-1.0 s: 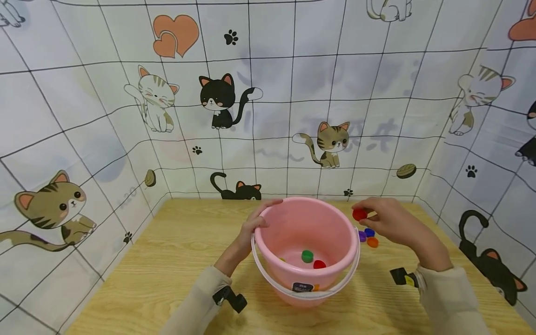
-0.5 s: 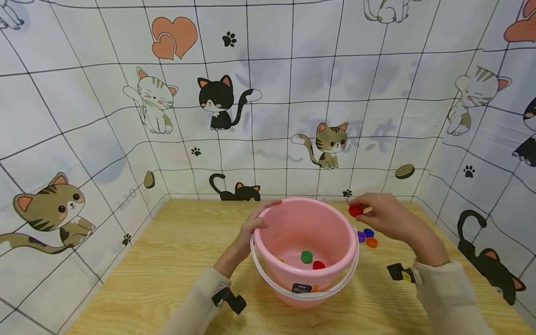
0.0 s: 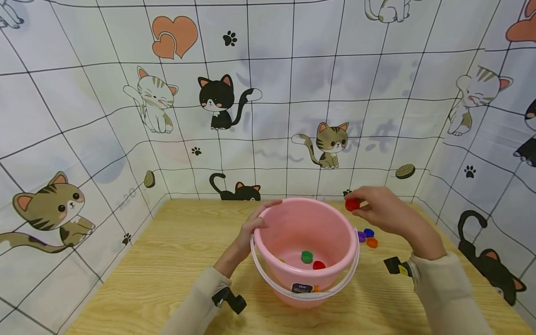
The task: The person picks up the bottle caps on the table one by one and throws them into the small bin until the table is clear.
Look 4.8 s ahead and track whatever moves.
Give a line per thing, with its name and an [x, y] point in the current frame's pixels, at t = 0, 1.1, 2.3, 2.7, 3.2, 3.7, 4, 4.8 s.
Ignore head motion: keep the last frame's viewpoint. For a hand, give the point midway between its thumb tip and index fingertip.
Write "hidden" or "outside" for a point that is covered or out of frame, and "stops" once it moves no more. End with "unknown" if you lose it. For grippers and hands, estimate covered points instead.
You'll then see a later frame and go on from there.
red bottle cap: [352, 204] [334, 195] [318, 189] [315, 189] [312, 190] [308, 192] [306, 194] [305, 196]
right hand: [352, 210] [334, 200] [319, 196] [315, 195] [313, 195] [310, 197] [308, 199] [307, 201]

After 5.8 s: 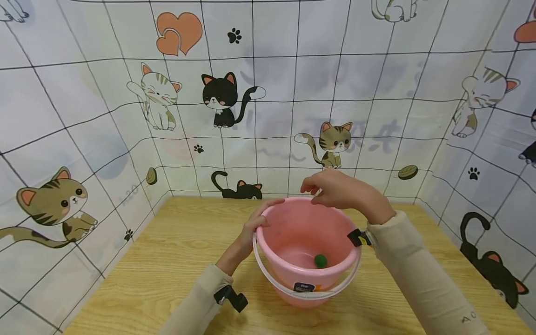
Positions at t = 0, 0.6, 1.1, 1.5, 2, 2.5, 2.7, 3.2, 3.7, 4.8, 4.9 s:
right hand: [311, 199] [321, 198] [329, 199] [338, 205] [348, 215] [360, 226] [363, 230] [369, 235] [375, 237] [373, 243] [373, 243]

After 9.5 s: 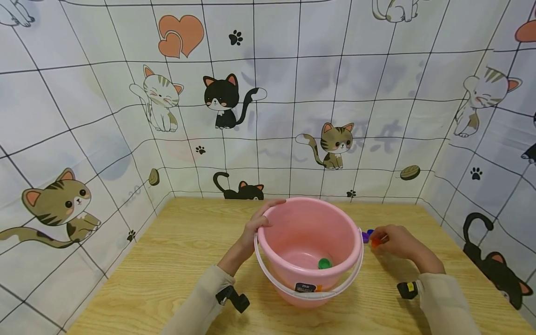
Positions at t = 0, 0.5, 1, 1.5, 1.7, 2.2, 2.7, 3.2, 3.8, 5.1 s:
orange bottle cap: [375, 242] [375, 241] [376, 241] [376, 240] [376, 239] [375, 237] [374, 234] [374, 233] [374, 232] [373, 227]
right hand: [375, 246] [376, 245] [377, 244] [376, 244] [376, 243] [375, 241] [373, 240] [373, 239] [372, 237] [370, 231]

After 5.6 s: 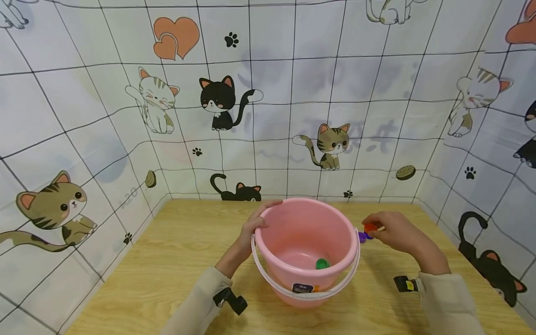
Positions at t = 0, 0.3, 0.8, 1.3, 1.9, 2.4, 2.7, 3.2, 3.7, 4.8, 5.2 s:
orange bottle cap: [369, 227] [369, 226] [368, 225] [362, 218] [345, 204] [338, 200] [333, 197] [324, 192] [315, 190] [310, 192] [309, 192]
right hand: [368, 231] [367, 230] [365, 228] [360, 221] [344, 210] [336, 205] [331, 203] [322, 198] [315, 196] [310, 197] [310, 196]

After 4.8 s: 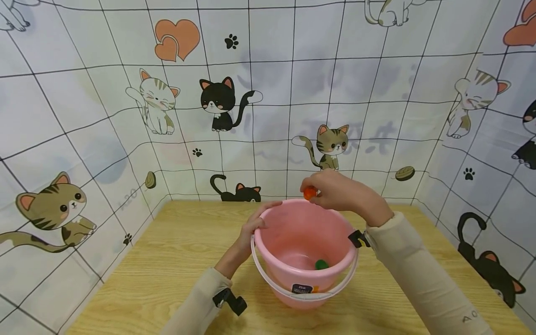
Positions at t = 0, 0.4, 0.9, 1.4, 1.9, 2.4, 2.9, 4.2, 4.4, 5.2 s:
orange bottle cap: [310, 193] [309, 193] [309, 194] [308, 195] [308, 196] [305, 219] hidden hidden hidden hidden
right hand: [310, 198] [310, 197] [310, 197] [308, 200] [308, 199] [307, 199] [318, 197] [351, 228] [352, 231] [356, 240]

